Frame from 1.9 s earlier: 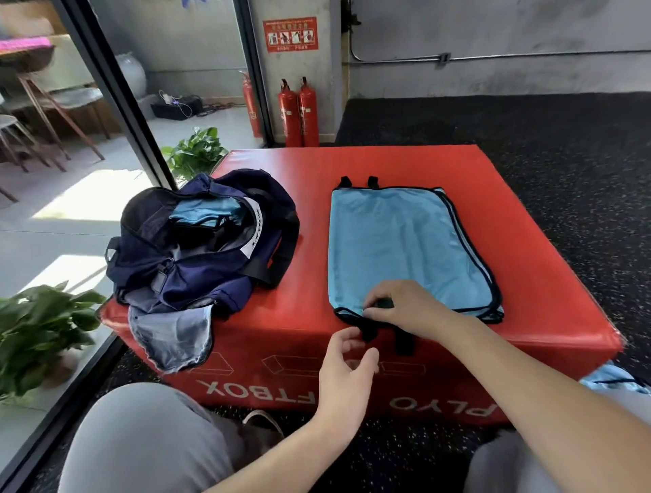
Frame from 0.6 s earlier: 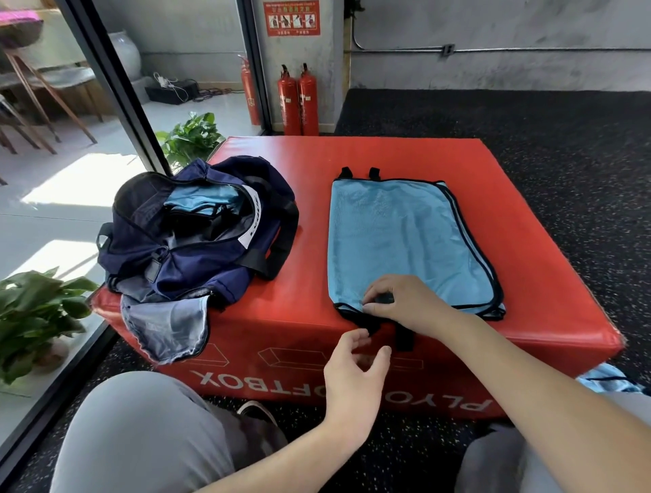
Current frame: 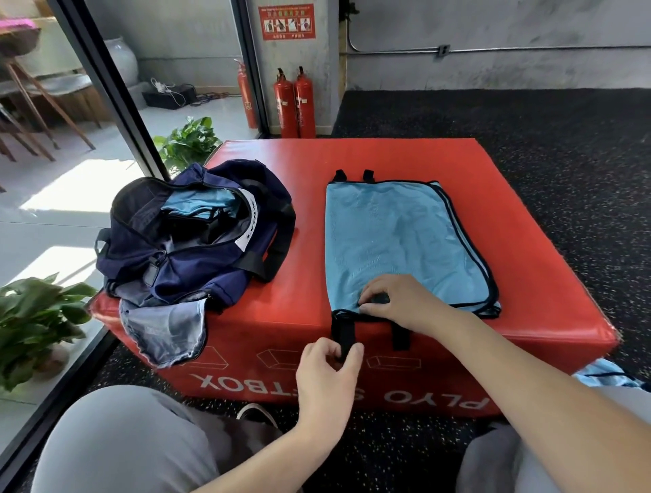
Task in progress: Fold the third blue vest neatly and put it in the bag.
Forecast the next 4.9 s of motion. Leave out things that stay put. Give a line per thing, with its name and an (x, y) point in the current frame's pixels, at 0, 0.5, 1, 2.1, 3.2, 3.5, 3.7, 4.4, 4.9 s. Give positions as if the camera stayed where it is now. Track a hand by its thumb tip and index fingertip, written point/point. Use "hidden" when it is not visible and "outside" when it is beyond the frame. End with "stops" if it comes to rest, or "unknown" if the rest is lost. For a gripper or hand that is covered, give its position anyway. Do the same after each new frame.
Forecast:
light blue vest with black trim: (404, 244) (405, 246) (402, 253) (403, 284) (377, 269) (378, 268) (377, 268) (389, 271) (389, 273)
left hand: (357, 344)/(344, 363) (350, 313)/(356, 301) (346, 329)/(344, 313) (328, 250)/(326, 254) (326, 234)/(309, 219) (336, 222)/(322, 206) (340, 216)/(325, 199) (330, 225)/(328, 229) (327, 222)/(324, 222)
right hand: (358, 310)/(359, 306) (372, 310)/(375, 307) (472, 336)/(472, 314) (462, 255)/(459, 251) (382, 234)/(388, 233) (364, 224)/(369, 209) (372, 234)/(371, 198) (419, 239)/(419, 235) (430, 228)/(427, 228)

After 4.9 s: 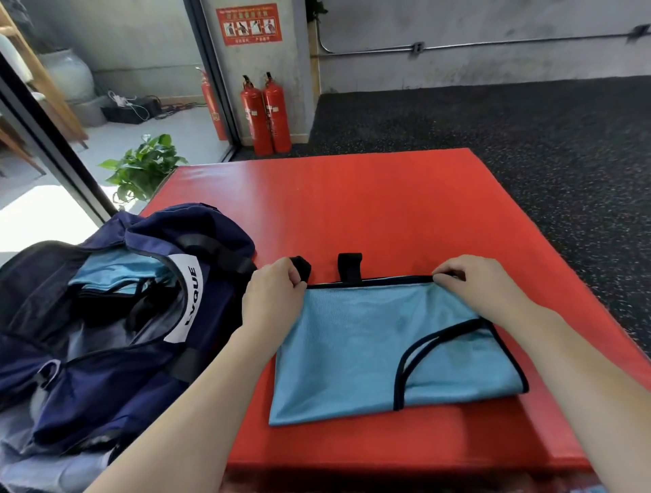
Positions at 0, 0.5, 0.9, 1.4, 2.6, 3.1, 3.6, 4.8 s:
light blue vest with black trim: (387, 348) (377, 362) (407, 353) (412, 350) (433, 399) (407, 362) (401, 362) (399, 328)
left hand: (299, 282)/(295, 284) (397, 290)/(370, 273) (468, 318)/(453, 283) (395, 430)/(374, 376) (350, 359)/(350, 362) (350, 330)/(338, 320) (339, 345)/(345, 330) (362, 375)/(372, 372)
right hand: (434, 279)/(430, 279) (457, 371)/(474, 367) (478, 424)/(494, 413) (459, 476)/(444, 418) (490, 363)/(489, 365) (436, 310)/(434, 312) (425, 305)/(436, 311) (395, 405)/(402, 388)

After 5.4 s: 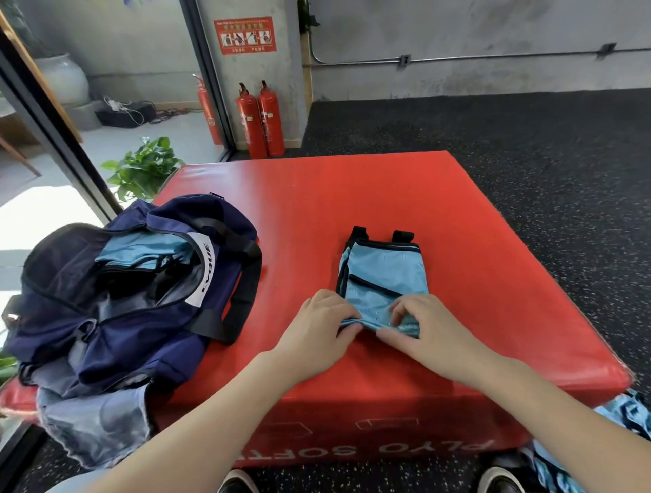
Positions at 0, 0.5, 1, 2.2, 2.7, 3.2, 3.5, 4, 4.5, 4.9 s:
light blue vest with black trim: (384, 285) (396, 313) (401, 324) (391, 321) (385, 323) (340, 327) (294, 311) (176, 274) (162, 264) (177, 262)
left hand: (361, 323)/(359, 322) (382, 317)/(376, 315) (367, 291)/(371, 281) (378, 326)/(366, 342) (373, 306)/(385, 295) (318, 309)/(330, 306) (249, 327)/(250, 301) (97, 299)/(71, 267) (66, 277)/(56, 260) (103, 289)/(102, 267)
right hand: (378, 334)/(391, 325) (424, 335)/(430, 331) (423, 298)/(423, 304) (405, 312)/(423, 305) (392, 322)/(391, 305) (350, 335)/(346, 320) (318, 322)/(333, 289) (150, 295)/(146, 264) (144, 271)/(142, 250) (151, 275)/(162, 252)

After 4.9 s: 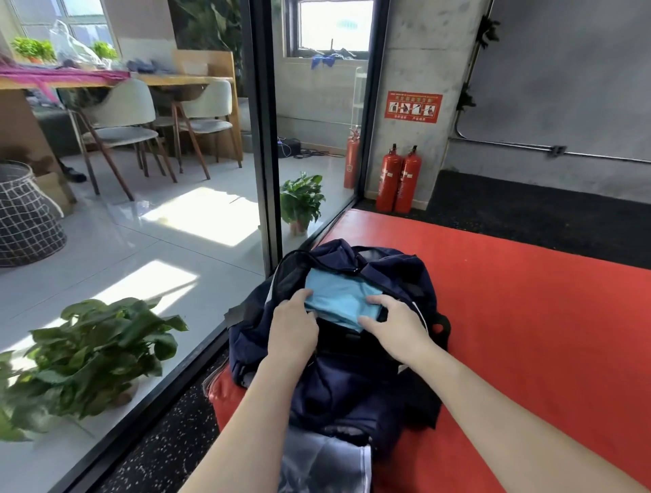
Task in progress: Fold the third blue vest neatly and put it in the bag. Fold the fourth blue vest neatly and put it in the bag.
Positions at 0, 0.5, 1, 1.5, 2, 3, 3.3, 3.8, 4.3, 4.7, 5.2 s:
left hand: (310, 313)/(311, 291) (319, 318)/(315, 295) (621, 457)/(616, 415) outside outside outside outside unknown
right hand: (359, 318)/(367, 297) (391, 334)/(386, 312) outside outside outside outside outside unknown

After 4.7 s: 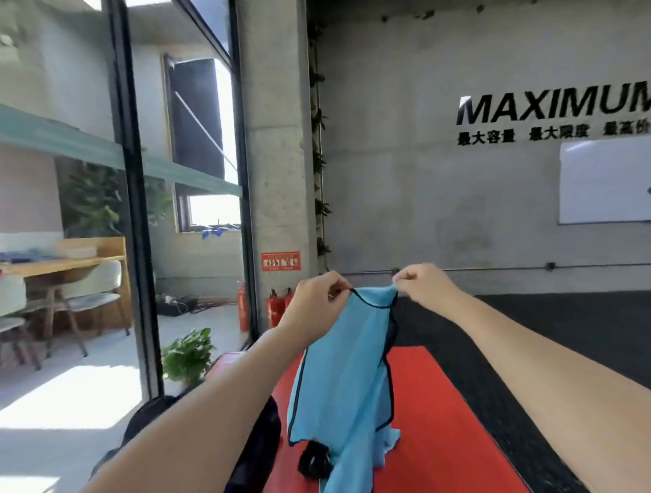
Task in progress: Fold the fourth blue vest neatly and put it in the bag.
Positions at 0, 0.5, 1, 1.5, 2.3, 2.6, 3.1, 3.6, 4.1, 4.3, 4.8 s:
light blue vest with black trim: (344, 386) (355, 457) (361, 441) (359, 433) (362, 420) (365, 421) (365, 426) (368, 428) (362, 462) (363, 458) (365, 455)
left hand: (346, 293)/(349, 293) (331, 485)/(339, 476) (339, 477)/(338, 451) (346, 491)/(344, 482) (313, 437)/(320, 432) (314, 430)/(328, 426) (299, 439)/(308, 438) (295, 428)/(303, 425) outside (311, 478)/(313, 477) (337, 449)/(341, 442)
right hand: (397, 285)/(395, 290) (391, 466)/(394, 472) (386, 457)/(403, 443) (364, 478)/(363, 476) (386, 445)/(383, 441) (405, 441)/(403, 440) (420, 438)/(417, 435) (437, 437)/(438, 440) outside (403, 474)/(417, 486) (360, 450)/(359, 436)

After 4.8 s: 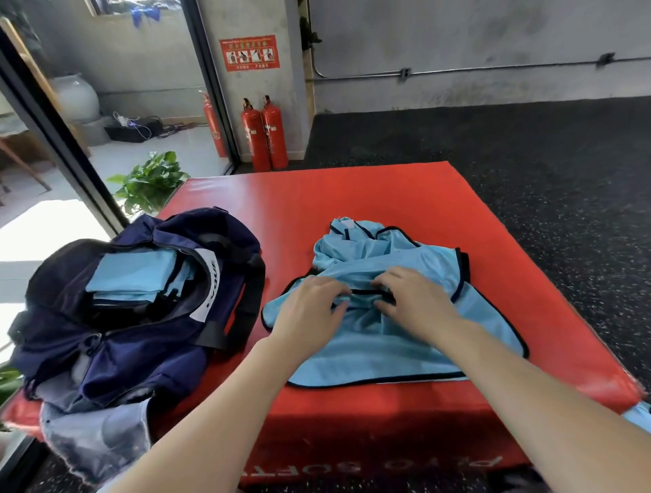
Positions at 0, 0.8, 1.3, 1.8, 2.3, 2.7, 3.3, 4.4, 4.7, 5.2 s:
light blue vest with black trim: (381, 305) (383, 303) (393, 310) (393, 313) (394, 313) (394, 306) (401, 284) (472, 197) (378, 233) (362, 158)
left hand: (343, 300)/(348, 290) (373, 297)/(387, 294) (317, 323)/(333, 316) (300, 354)/(314, 347) (326, 390)/(314, 375) (307, 366)/(309, 366) (239, 244)/(251, 241) outside (175, 90)/(182, 68) outside
right hand: (374, 298)/(372, 280) (421, 298)/(411, 294) (492, 301)/(481, 301) (520, 353)/(492, 356) (502, 363)/(504, 366) (514, 360)/(503, 359) (567, 265)/(572, 272) unknown

